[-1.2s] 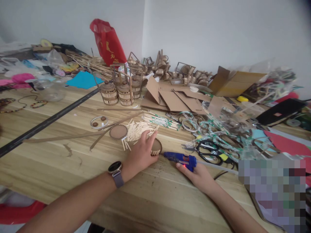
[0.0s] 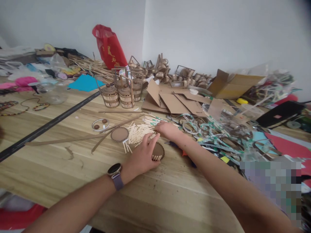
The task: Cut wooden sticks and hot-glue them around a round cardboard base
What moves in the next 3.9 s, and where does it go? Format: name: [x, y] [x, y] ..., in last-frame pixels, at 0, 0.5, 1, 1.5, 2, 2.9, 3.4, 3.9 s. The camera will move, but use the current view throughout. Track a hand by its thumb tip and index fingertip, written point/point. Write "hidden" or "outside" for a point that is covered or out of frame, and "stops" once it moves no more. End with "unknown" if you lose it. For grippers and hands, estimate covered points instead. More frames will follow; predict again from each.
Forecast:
blue hot glue gun: [184, 146] [183, 147] [183, 147] [183, 147] [183, 147] [185, 146] [187, 142] [191, 154]
short wooden stick: hidden [158, 128] [164, 158] [162, 158] [161, 158] hidden hidden hidden
right hand: [158, 131]/[157, 133] [162, 128]/[158, 128] [165, 158]/[165, 158] [165, 158]/[162, 160] [165, 157]/[162, 159] [187, 148]/[191, 153] [190, 151]/[193, 152] [185, 162]/[184, 164]

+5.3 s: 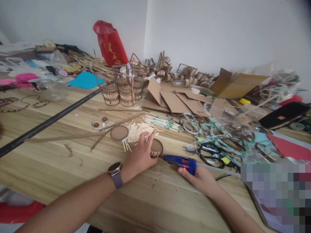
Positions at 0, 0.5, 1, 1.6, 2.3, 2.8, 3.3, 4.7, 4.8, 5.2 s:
blue hot glue gun: [183, 162] [183, 162] [182, 162] [186, 145] [188, 145] stops
short wooden stick: hidden hidden hidden hidden hidden hidden [168, 147] [161, 159] stops
left hand: [153, 156]/[157, 131] [153, 156]/[157, 131] [153, 156]/[157, 131] [154, 157]/[156, 131] [155, 158]/[157, 131] [154, 157]/[157, 132] [155, 158]/[157, 131] [157, 160]/[159, 133] stops
right hand: [177, 167]/[175, 167] [178, 166]/[175, 166] [178, 167]/[175, 167] [192, 147]/[191, 148] [162, 131]/[159, 128] [162, 130]/[160, 128] [171, 151]/[169, 150] [163, 159]/[159, 161] stops

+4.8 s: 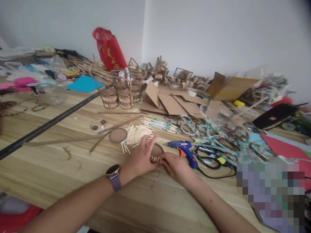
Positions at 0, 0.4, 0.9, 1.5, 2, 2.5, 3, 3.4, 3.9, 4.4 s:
blue hot glue gun: [183, 146] [183, 146] [183, 146] [182, 146] [195, 140] [188, 160] [184, 165] stops
right hand: [161, 160]/[158, 162] [161, 160]/[159, 162] [161, 160]/[158, 162] [187, 154]/[191, 159] [192, 153]/[194, 152] [182, 166]/[181, 164] [177, 171]/[176, 171] [177, 172]/[175, 169] stops

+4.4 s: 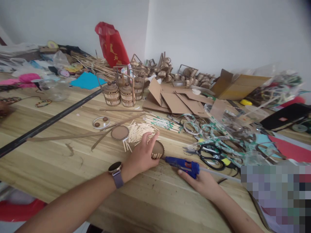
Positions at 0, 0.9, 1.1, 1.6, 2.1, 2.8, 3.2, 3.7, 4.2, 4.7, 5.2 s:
blue hot glue gun: [185, 165] hidden hidden hidden [188, 146] [188, 146] [188, 146] [187, 146] [199, 153] [189, 164] [186, 166]
short wooden stick: hidden hidden hidden [169, 140] [163, 160] [162, 159] [161, 159] hidden hidden hidden hidden
right hand: [178, 171]/[177, 167] [172, 143]/[170, 146] [159, 137]/[156, 139] [170, 142]/[167, 144] [164, 160]/[162, 161] [163, 159]/[162, 162] [165, 159]/[162, 151] [189, 155]/[193, 159] [190, 161]/[190, 165] [185, 169]/[184, 173] [182, 170]/[180, 171]

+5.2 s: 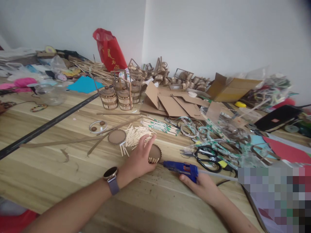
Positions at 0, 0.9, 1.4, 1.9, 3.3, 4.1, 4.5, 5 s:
blue hot glue gun: [183, 169] [181, 169] [182, 169] [181, 169] [181, 144] stops
right hand: [179, 173]/[177, 175] [177, 174]/[177, 176] [177, 174]/[176, 175] [177, 173]/[175, 174] [152, 130]/[152, 128] [170, 161]/[173, 161] [171, 168]/[167, 171] [164, 162]/[162, 164]

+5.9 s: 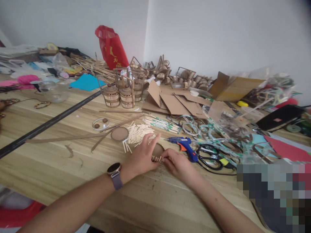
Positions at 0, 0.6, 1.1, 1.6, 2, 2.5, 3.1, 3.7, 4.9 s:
blue hot glue gun: [183, 142] [183, 142] [183, 142] [183, 139] [198, 144] [187, 161] [184, 164] stops
right hand: [164, 159]/[162, 161] [163, 160]/[160, 160] [169, 156]/[167, 152] [187, 146]/[188, 149] [189, 155]/[190, 157] [180, 166]/[178, 166] [178, 168]/[176, 168] stops

